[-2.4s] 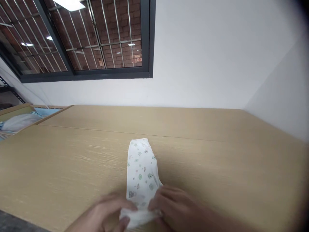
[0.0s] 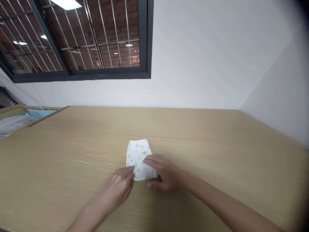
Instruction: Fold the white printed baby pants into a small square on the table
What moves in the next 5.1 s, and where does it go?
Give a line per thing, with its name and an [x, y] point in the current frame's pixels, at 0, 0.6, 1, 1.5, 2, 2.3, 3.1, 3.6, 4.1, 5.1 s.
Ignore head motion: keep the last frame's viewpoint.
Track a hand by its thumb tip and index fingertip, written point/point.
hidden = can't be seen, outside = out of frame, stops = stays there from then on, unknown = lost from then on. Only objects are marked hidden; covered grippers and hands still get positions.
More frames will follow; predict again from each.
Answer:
white printed baby pants: [140, 160] [139, 148] [140, 146] [139, 146] [140, 147] [139, 147] [143, 146] [143, 154] stops
left hand: [131, 178]/[135, 178] [131, 149]/[130, 146] [131, 146]/[130, 137] [140, 156]/[141, 141] [139, 155]/[133, 141] [139, 157]/[137, 144] [136, 148]/[135, 144] [138, 160]/[136, 151] [148, 166]/[151, 160] [147, 165]/[148, 168]

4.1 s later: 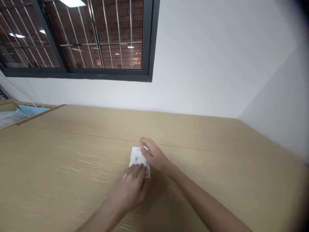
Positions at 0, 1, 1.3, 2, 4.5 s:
white printed baby pants: [140, 161] [140, 161] [139, 162] [140, 162] [118, 230]
left hand: [146, 178]/[148, 171] [145, 176]/[145, 179] [129, 158]/[128, 164] [133, 160]/[130, 164] [38, 190]/[50, 177]
right hand: [142, 148]/[139, 142] [144, 155]/[140, 143] [147, 149]/[144, 144] [144, 155]/[143, 153] [155, 177]/[151, 157]

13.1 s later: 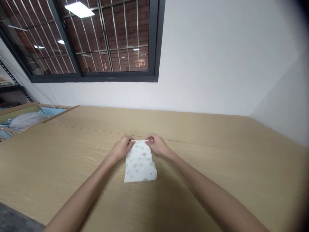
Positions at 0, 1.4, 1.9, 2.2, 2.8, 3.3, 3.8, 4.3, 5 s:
white printed baby pants: [140, 161] [140, 163] [139, 161] [139, 155] [139, 149] [141, 148] [140, 147] [137, 149] [140, 147]
left hand: [133, 141]/[135, 142] [145, 199]/[139, 179] [128, 181]/[133, 177] [128, 165]/[129, 168] [130, 148]/[129, 142] [145, 155]/[142, 143] [142, 161]/[143, 146] [140, 157]/[129, 143] [137, 155]/[137, 144]
right hand: [146, 141]/[145, 140] [133, 150]/[129, 141] [144, 176]/[142, 167] [152, 169]/[148, 167] [147, 141]/[147, 139] [147, 141]/[147, 141] [134, 152]/[133, 142] [143, 149]/[143, 139] [150, 151]/[142, 143]

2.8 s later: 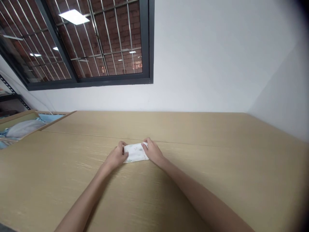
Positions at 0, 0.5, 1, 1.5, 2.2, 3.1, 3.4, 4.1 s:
white printed baby pants: [136, 152] [137, 151] [136, 150] [134, 152] [136, 150] [143, 160] stops
left hand: [126, 152]/[126, 145] [142, 159]/[138, 147] [140, 165]/[140, 149] [137, 160]/[126, 146] [134, 159]/[133, 147] [138, 161]/[135, 157] [148, 179]/[153, 172] [148, 182]/[151, 169]
right hand: [143, 144]/[143, 142] [144, 143]/[144, 143] [130, 157]/[129, 146] [139, 152]/[140, 142] [147, 154]/[138, 146] [146, 143]/[147, 139] [137, 154]/[129, 147] [145, 149]/[141, 144]

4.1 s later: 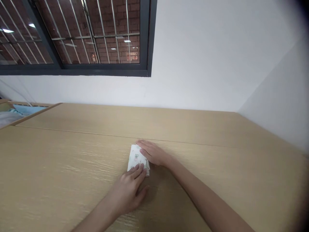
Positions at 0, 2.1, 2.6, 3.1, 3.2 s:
white printed baby pants: [139, 160] hidden hidden outside [123, 213]

